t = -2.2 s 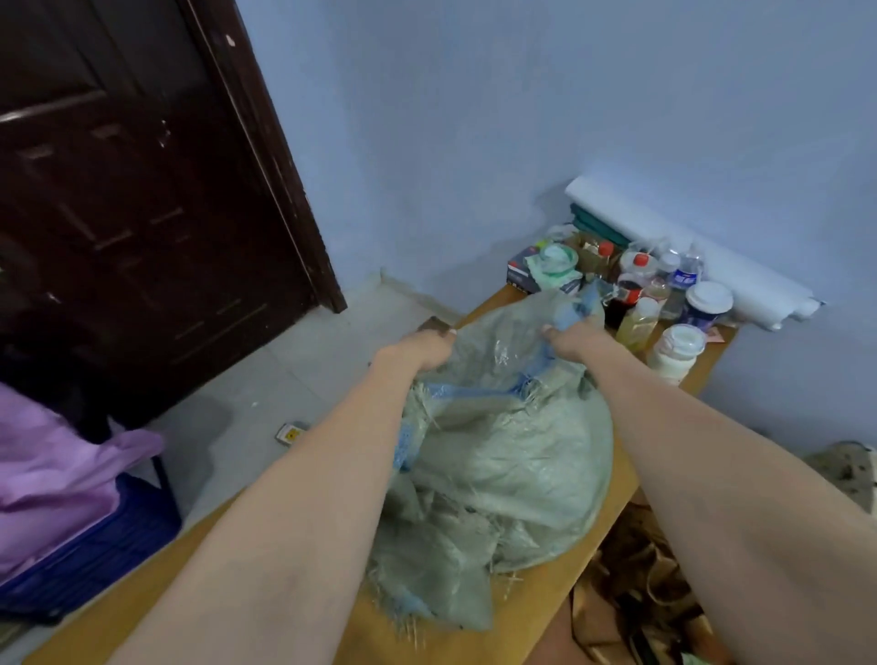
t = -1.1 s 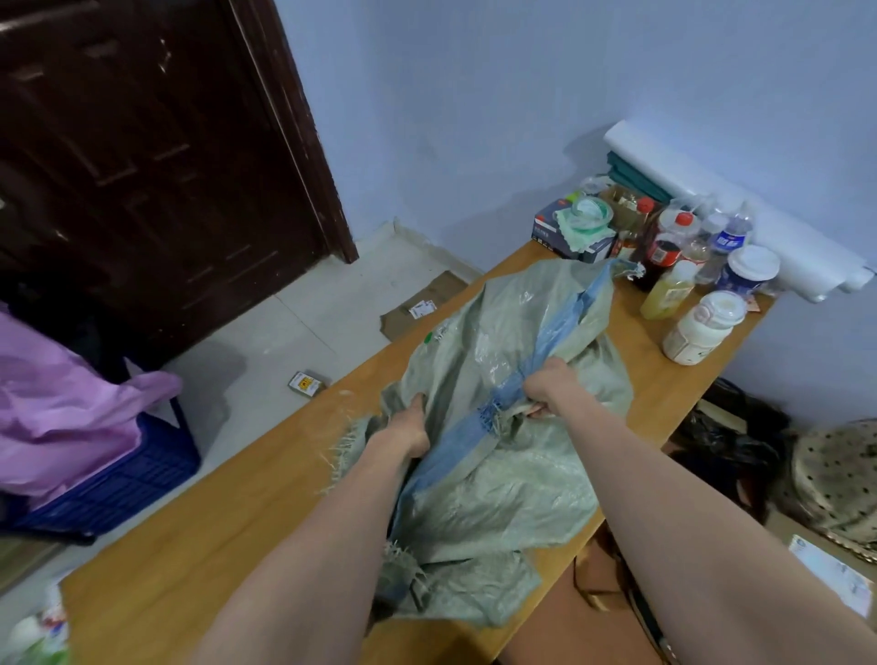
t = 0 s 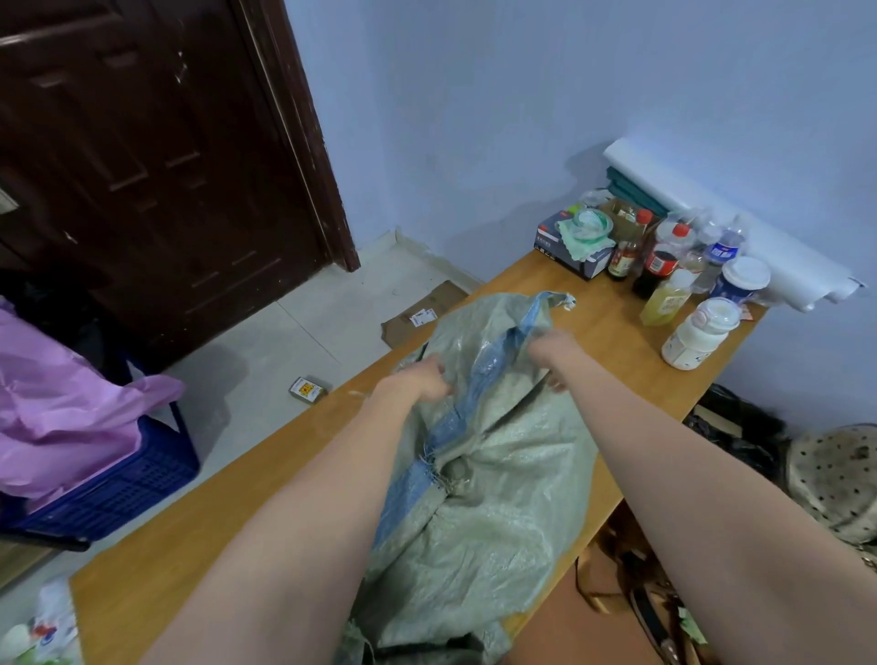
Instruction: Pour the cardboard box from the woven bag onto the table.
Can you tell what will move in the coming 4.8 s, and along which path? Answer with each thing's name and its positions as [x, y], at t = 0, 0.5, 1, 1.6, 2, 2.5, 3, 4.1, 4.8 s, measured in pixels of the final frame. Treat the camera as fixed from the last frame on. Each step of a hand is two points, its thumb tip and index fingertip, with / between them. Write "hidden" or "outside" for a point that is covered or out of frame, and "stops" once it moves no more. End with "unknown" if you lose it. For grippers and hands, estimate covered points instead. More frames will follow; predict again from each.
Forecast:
green woven bag with blue stripe: [482, 480] [471, 467] [463, 477] [459, 479] [444, 486] [433, 488] [433, 472] [373, 516] [339, 534]
left hand: [449, 392]/[437, 371] [488, 378]/[463, 318] [433, 341]/[441, 336] [395, 335]/[405, 335] [348, 366]/[366, 363] [322, 380]/[346, 376] [322, 367]/[334, 373] [184, 399]/[212, 398] [149, 399]/[177, 385]
right hand: [536, 350]/[546, 344] [485, 311]/[495, 326] [426, 317]/[437, 333] [520, 322]/[516, 291] [527, 339]/[505, 303] [481, 346]/[488, 310] [454, 341]/[485, 333] [452, 288]/[476, 269] [405, 293]/[387, 258]

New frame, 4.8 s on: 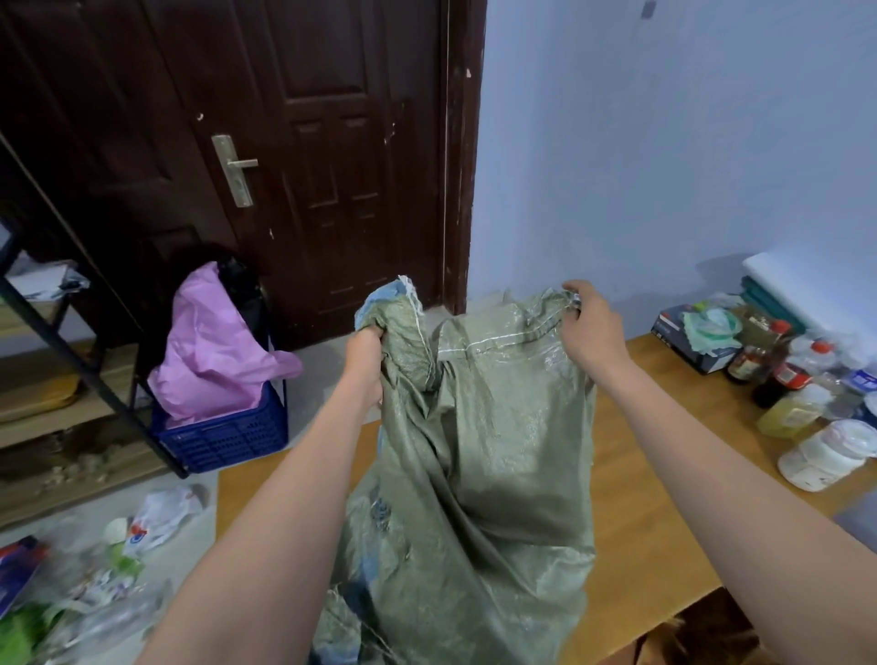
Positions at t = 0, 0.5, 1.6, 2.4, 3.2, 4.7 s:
green woven bag with blue stripe: [477, 480] [487, 464] [476, 440] [460, 444] [457, 467] [455, 409]
left hand: [381, 335]/[400, 332] [385, 305]/[398, 297] [427, 228]/[445, 232] [480, 299]/[476, 255] [468, 294]/[460, 261] [471, 276]/[458, 224]
right hand: [578, 311]/[567, 285] [609, 264]/[591, 238] [474, 201]/[476, 176] [451, 199]/[442, 194] [431, 342]/[439, 290] [423, 216]/[428, 203]

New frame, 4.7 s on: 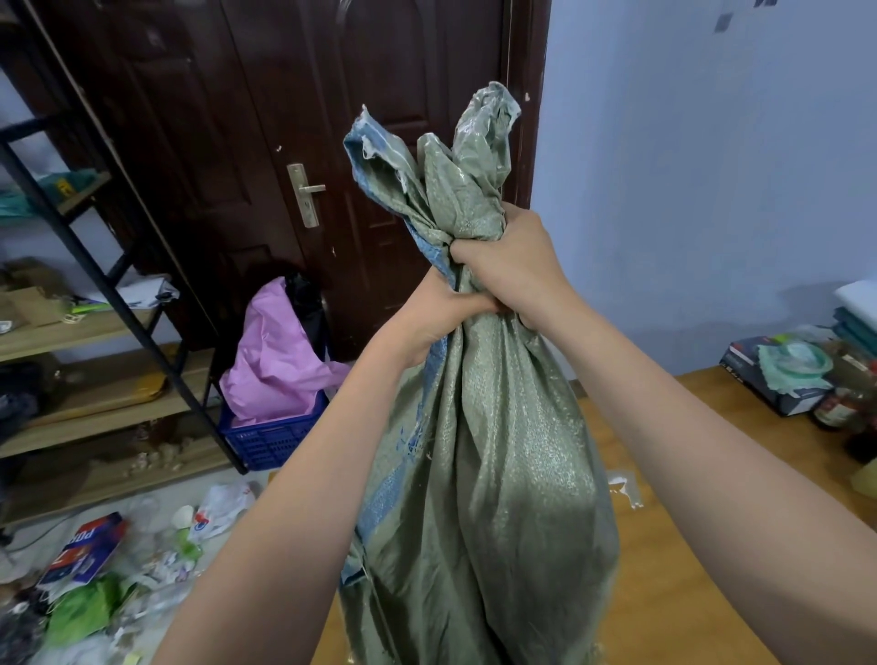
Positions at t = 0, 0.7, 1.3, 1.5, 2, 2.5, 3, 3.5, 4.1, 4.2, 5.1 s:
green woven bag with blue stripe: [480, 439] [488, 461] [490, 477] [490, 489] [488, 501] [485, 503] [488, 481] [487, 452] [483, 401] stops
left hand: [503, 306]/[492, 254] [506, 377]/[481, 306] [480, 363]/[484, 323] [480, 351]/[467, 323] [475, 348]/[457, 317] [498, 344]/[483, 302] [488, 390]/[452, 293] [500, 347]/[455, 257] [493, 313]/[447, 230] [493, 314]/[450, 234] [491, 320]/[443, 247]
right hand: [455, 249]/[459, 236] [475, 272]/[473, 256] [457, 296]/[449, 260] [445, 336]/[472, 279] [447, 387]/[470, 338] [470, 357]/[491, 330] [480, 310]/[494, 289] [473, 271]/[484, 257] [468, 231]/[476, 223] [467, 235]/[475, 228] [479, 227]/[483, 225]

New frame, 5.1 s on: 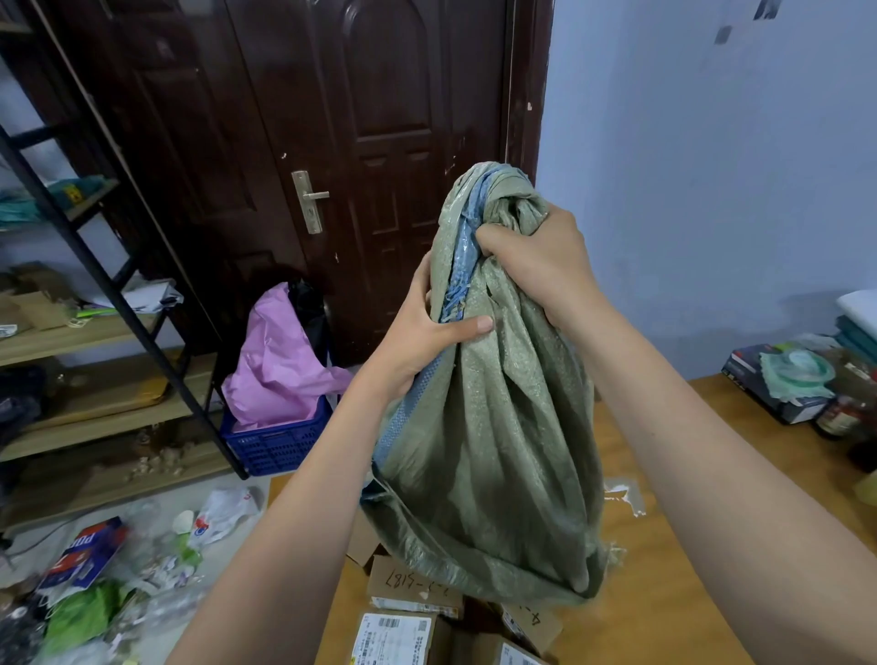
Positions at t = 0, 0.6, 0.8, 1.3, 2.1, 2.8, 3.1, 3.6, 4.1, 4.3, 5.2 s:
green woven bag with blue stripe: [488, 404] [489, 384] [489, 375] [470, 366] [458, 370] [455, 341] [462, 346] [477, 334] [474, 347] [471, 348] [468, 371]
left hand: [495, 327]/[448, 255] [498, 314]/[451, 241] [495, 308]/[448, 233] [485, 283]/[445, 222] [459, 252]/[422, 200] [470, 321]/[416, 216] [471, 342]/[418, 247] [479, 326]/[431, 250] [458, 323]/[437, 277] [458, 325]/[438, 283] [451, 314]/[439, 314]
right hand: [483, 236]/[487, 234] [498, 217]/[505, 215] [502, 218]/[516, 221] [499, 195]/[492, 201] [429, 329]/[451, 153] [493, 232]/[504, 237] [501, 237]/[500, 252] [516, 257]/[494, 263] [510, 266]/[545, 266] [496, 242]/[530, 185] [455, 367]/[452, 283]

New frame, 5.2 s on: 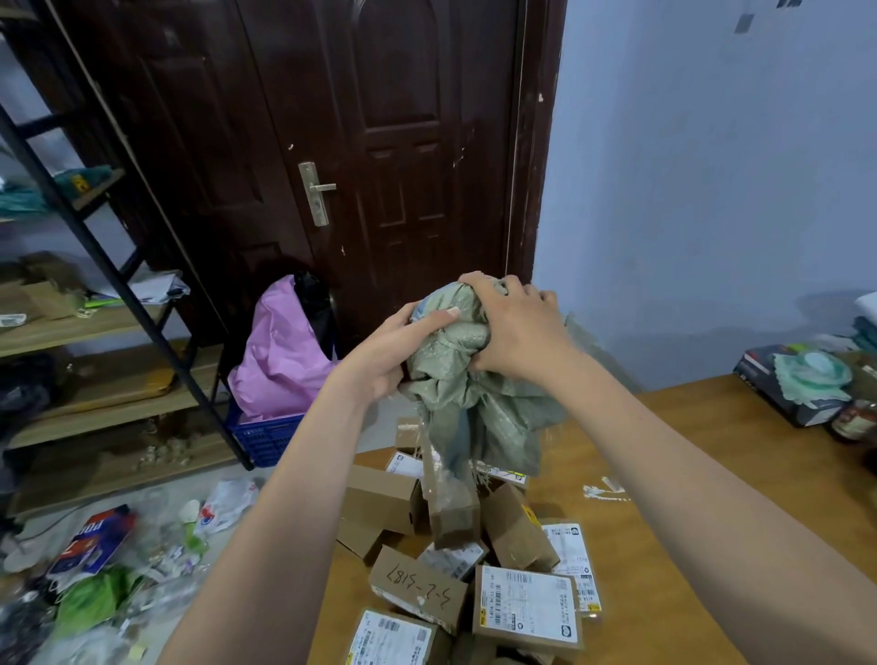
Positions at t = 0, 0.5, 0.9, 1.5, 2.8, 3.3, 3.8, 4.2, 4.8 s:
green woven bag with blue stripe: [477, 370] [501, 366] [509, 361] [513, 356] [476, 289] [603, 360] [700, 420] [750, 439] [769, 427]
left hand: [461, 312]/[448, 311] [446, 307]/[451, 303] [451, 320]/[443, 289] [467, 341]/[445, 289] [445, 279]/[440, 284] [636, 361]/[576, 317] [740, 412]/[688, 388] [774, 446]/[739, 432] [783, 444]/[758, 420]
right hand: [464, 366]/[462, 279] [489, 330]/[490, 293] [500, 305]/[507, 273] [513, 298]/[523, 273] [463, 296]/[516, 253] [652, 342]/[649, 336] [806, 411]/[815, 418] [771, 474]/[804, 451] [791, 467]/[818, 447]

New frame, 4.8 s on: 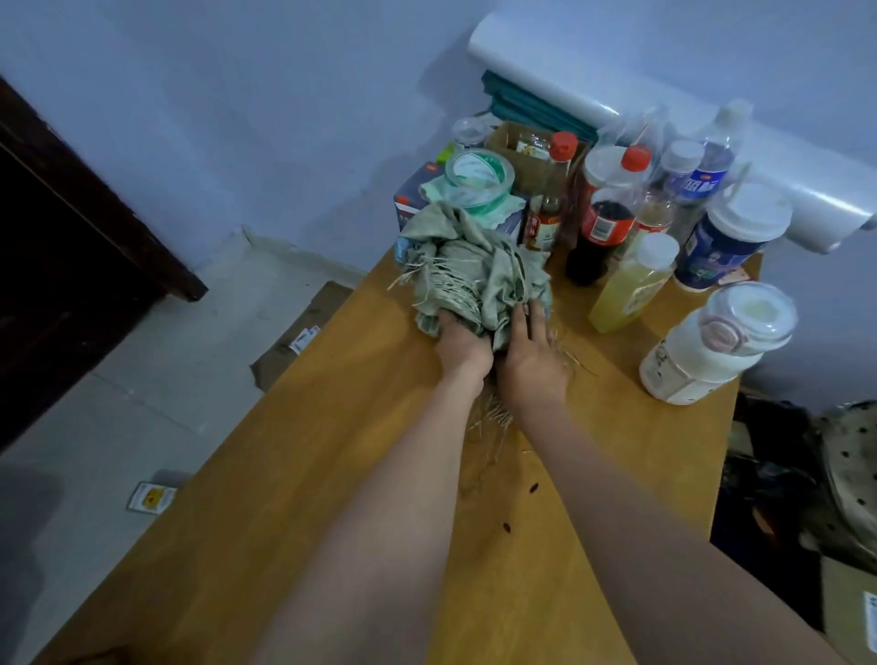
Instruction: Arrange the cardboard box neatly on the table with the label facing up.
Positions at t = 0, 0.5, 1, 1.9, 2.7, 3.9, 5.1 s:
green woven bag with blue stripe: [474, 274] [474, 279] [472, 296] stops
left hand: [489, 322]/[451, 300] [466, 361]/[443, 325] outside unknown
right hand: [511, 349]/[524, 301] [506, 341]/[549, 283] outside/[13, 568] unknown

